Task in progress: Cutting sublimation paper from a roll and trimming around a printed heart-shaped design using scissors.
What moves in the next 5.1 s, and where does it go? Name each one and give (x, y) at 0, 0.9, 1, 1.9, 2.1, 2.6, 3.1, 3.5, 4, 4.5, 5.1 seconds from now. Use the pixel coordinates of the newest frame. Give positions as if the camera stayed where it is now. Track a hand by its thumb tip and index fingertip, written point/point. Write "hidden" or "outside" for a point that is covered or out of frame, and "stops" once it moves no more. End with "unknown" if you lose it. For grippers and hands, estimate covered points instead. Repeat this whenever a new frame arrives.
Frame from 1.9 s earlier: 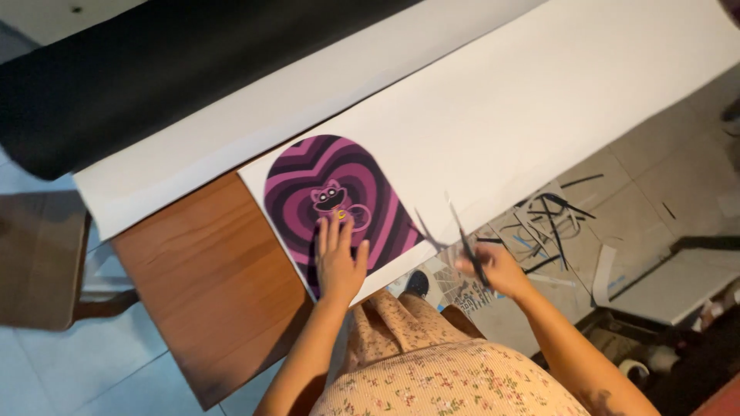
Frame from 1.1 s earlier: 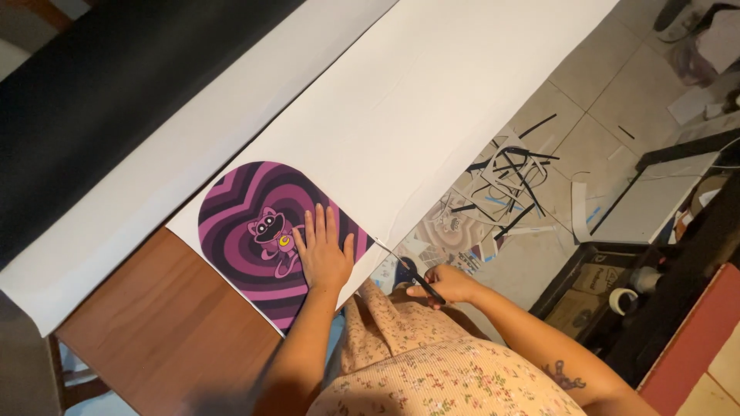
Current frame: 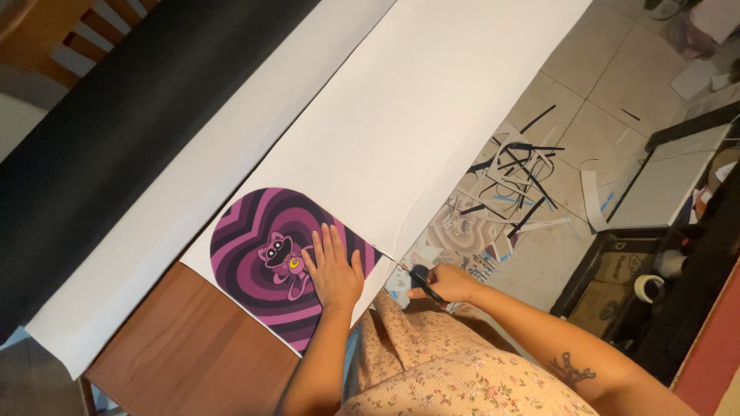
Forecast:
black-handled scissors: (414, 275) (400, 268) (399, 267) (380, 252) (379, 250) (371, 245) (364, 241) (356, 234) (348, 230) (342, 225) (333, 218)
left hand: (356, 252)/(334, 227) (353, 252)/(332, 229) (353, 252)/(332, 229) (351, 252)/(331, 228) (351, 252)/(331, 228) (351, 252)/(329, 229) (351, 251)/(328, 228) (349, 255)/(327, 230) (349, 254)/(327, 230) (348, 253)/(326, 231) (348, 255)/(317, 237)
right hand: (417, 296)/(432, 298) (397, 285)/(415, 291) (394, 284)/(413, 289) (380, 274)/(396, 281) (384, 275)/(394, 279) (371, 264)/(384, 265) (361, 257)/(380, 266) (351, 248)/(380, 246) (347, 247)/(372, 245) (339, 243)/(364, 239) (331, 235)/(355, 234)

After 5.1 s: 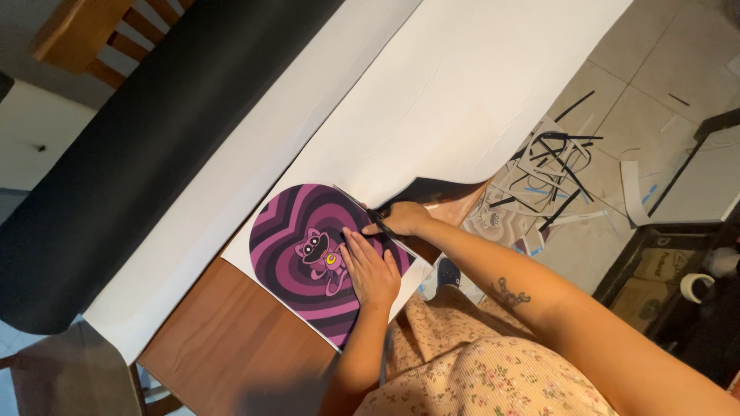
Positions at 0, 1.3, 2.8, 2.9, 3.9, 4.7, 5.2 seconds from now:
black-handled scissors: (371, 214) (347, 196) (321, 175) (323, 174) (359, 225) (331, 297) (442, 116)
purple heart print with cartoon cat: (326, 257) (326, 257) (326, 257) (326, 257) (328, 262) (303, 299) (390, 169)
small white rectangular sheet: hidden hidden (324, 254) (324, 254) (326, 265) (311, 287) (311, 287)
right hand: (370, 231)/(392, 229) (342, 209)/(364, 217) (307, 190)/(327, 181) (316, 195)/(334, 190) (384, 238)/(378, 217) (351, 280)/(347, 277) (432, 135)/(440, 121)

